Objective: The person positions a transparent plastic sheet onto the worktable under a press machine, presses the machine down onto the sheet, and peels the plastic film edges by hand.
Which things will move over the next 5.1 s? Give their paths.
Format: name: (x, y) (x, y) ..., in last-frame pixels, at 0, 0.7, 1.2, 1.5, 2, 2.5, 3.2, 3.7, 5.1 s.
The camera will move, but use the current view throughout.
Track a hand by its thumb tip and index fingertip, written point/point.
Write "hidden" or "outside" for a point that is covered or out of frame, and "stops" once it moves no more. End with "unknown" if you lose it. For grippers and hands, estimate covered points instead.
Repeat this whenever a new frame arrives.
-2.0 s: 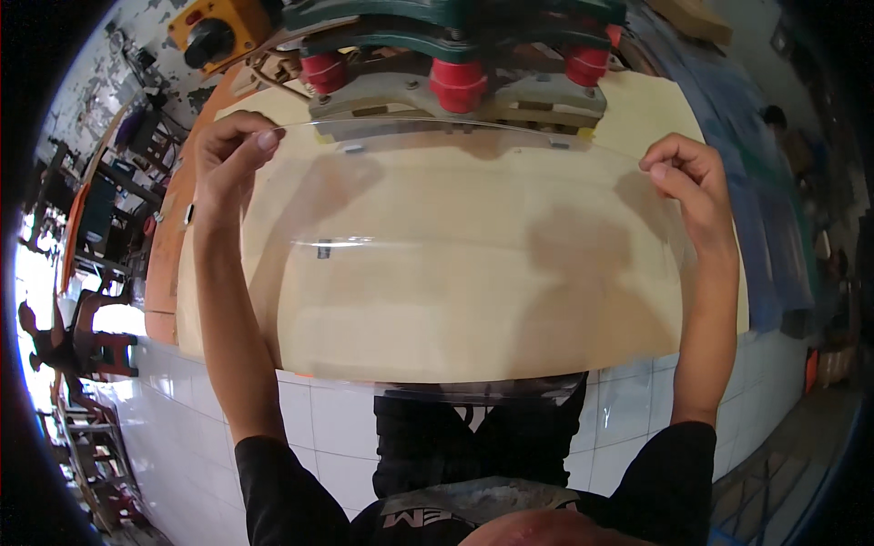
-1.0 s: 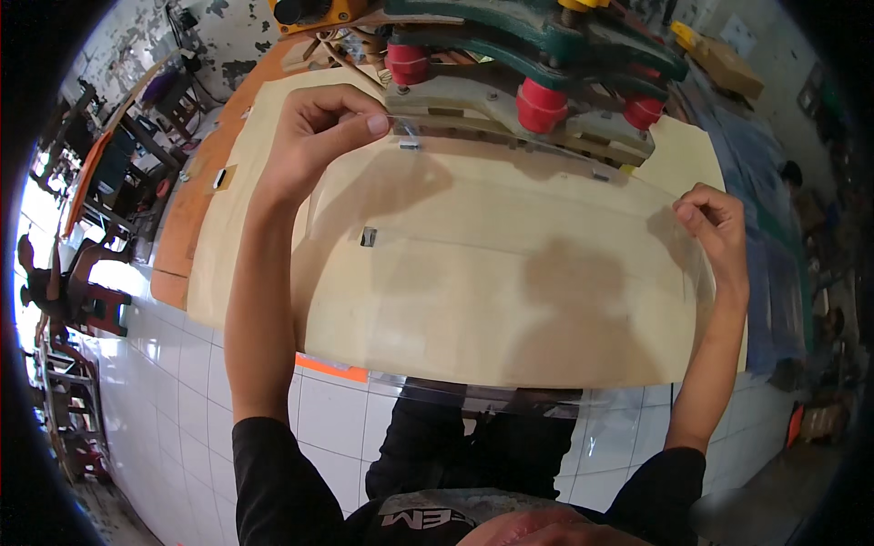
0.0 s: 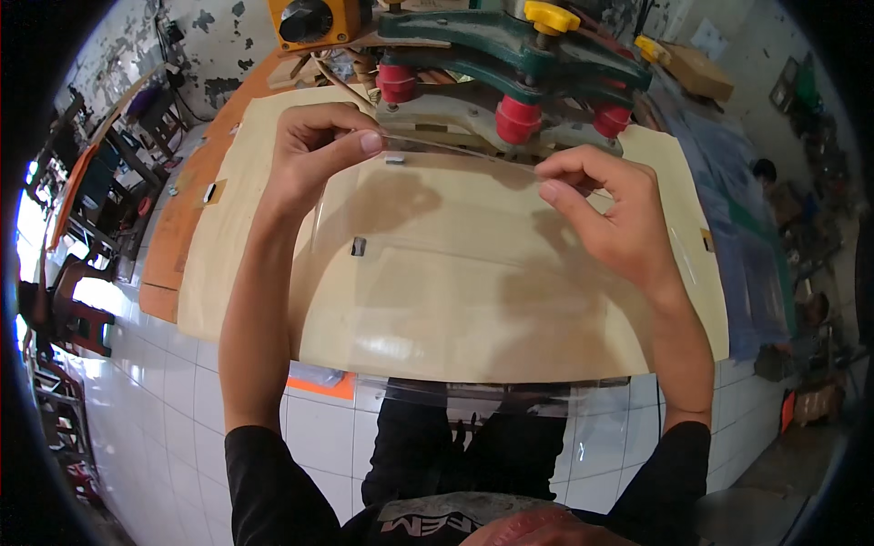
transparent plastic sheet: (485, 273) (490, 267) (495, 267) (491, 267) (491, 267) (491, 267) (480, 267) (464, 275) (468, 274)
left hand: (373, 141)/(376, 139) (387, 168)/(390, 159) (380, 162)/(382, 154) (379, 160)/(381, 153) (382, 162)/(384, 155) (380, 163)/(382, 154) (388, 158)/(388, 154) (386, 163)/(396, 154) (411, 160)/(410, 142)
right hand: (555, 191)/(551, 176) (562, 198)/(564, 204) (551, 199)/(558, 187) (553, 199)/(555, 185) (551, 201)/(550, 185) (553, 201)/(556, 191) (554, 198)/(550, 184) stops

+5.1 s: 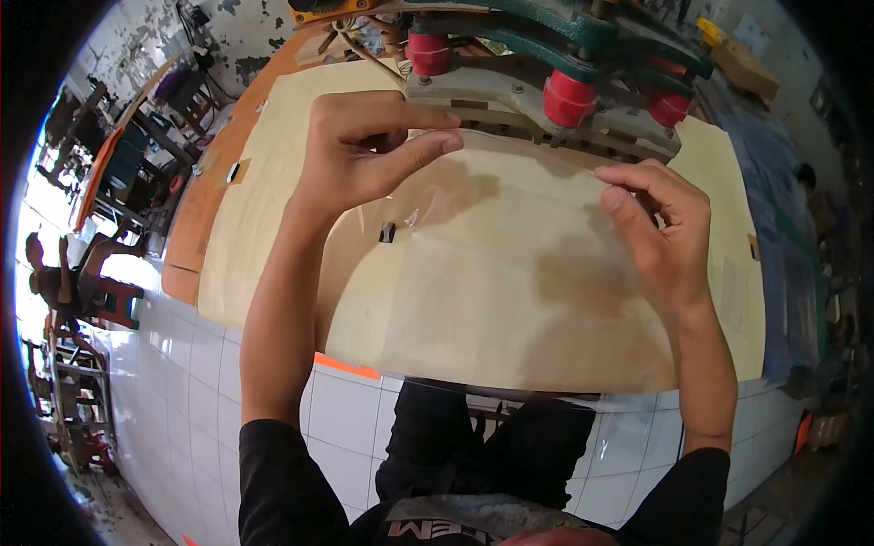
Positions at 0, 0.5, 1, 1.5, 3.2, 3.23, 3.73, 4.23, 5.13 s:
transparent plastic sheet: (508, 273) (519, 270) (521, 270) (517, 271) (528, 277) (528, 277) (528, 277) (528, 278) (529, 266)
left hand: (447, 142)/(446, 122) (445, 139)/(442, 123) (456, 139)/(462, 105) (460, 148)/(497, 141) (467, 162)/(450, 149) (467, 162)/(450, 149) (467, 160)/(450, 149) (470, 159)/(453, 148) (445, 126)/(427, 124)
right hand: (611, 193)/(604, 176) (609, 196)/(607, 174) (615, 195)/(609, 178) (610, 191)/(604, 172) (607, 213)/(602, 184) (606, 214)/(602, 185) (606, 212)/(600, 186) (605, 210)/(603, 188) (639, 188)/(632, 176)

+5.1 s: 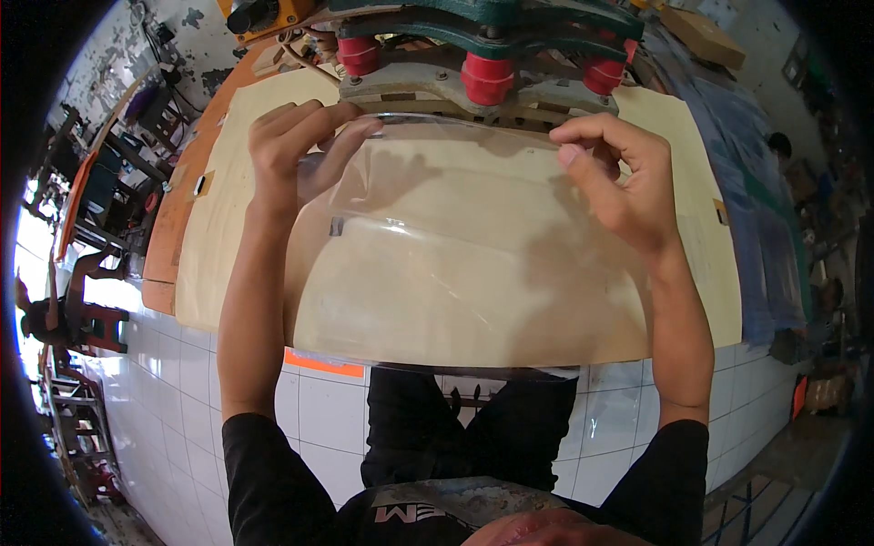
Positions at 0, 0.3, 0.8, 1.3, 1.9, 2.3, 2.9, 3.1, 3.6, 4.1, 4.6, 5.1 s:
right hand: (571, 155)/(564, 144) (580, 155)/(565, 143) (583, 156)/(570, 146) (601, 158)/(583, 148) (613, 155)/(587, 150) (606, 154)/(585, 151) (570, 166)/(564, 163) (564, 167)/(561, 165) (552, 179)/(538, 158) (550, 175)/(531, 151) (546, 177)/(529, 155) (544, 180)/(527, 161)

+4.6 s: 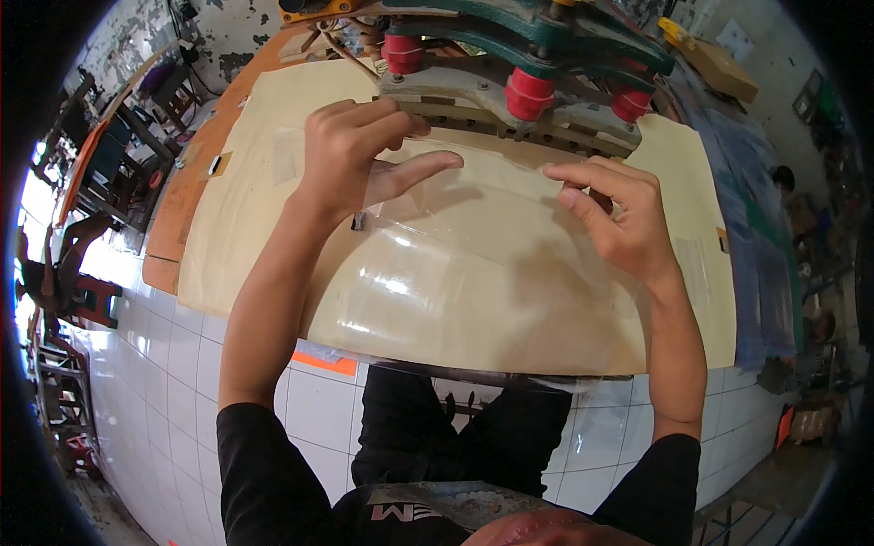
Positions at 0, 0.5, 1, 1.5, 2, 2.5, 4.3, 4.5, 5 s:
left hand: (445, 157)/(416, 137) (449, 164)/(435, 149) (453, 162)/(434, 151) (454, 171)/(432, 161) (454, 170)/(431, 160) (452, 171)/(430, 160) (412, 125)/(385, 122) (414, 127)/(386, 122) (418, 131)/(389, 125)
right hand: (571, 194)/(558, 173) (568, 197)/(555, 178) (570, 197)/(555, 178) (561, 213)/(542, 182) (561, 214)/(541, 179) (559, 215)/(542, 182) (619, 141)/(606, 129) (603, 152)/(603, 115) (594, 157)/(598, 110)

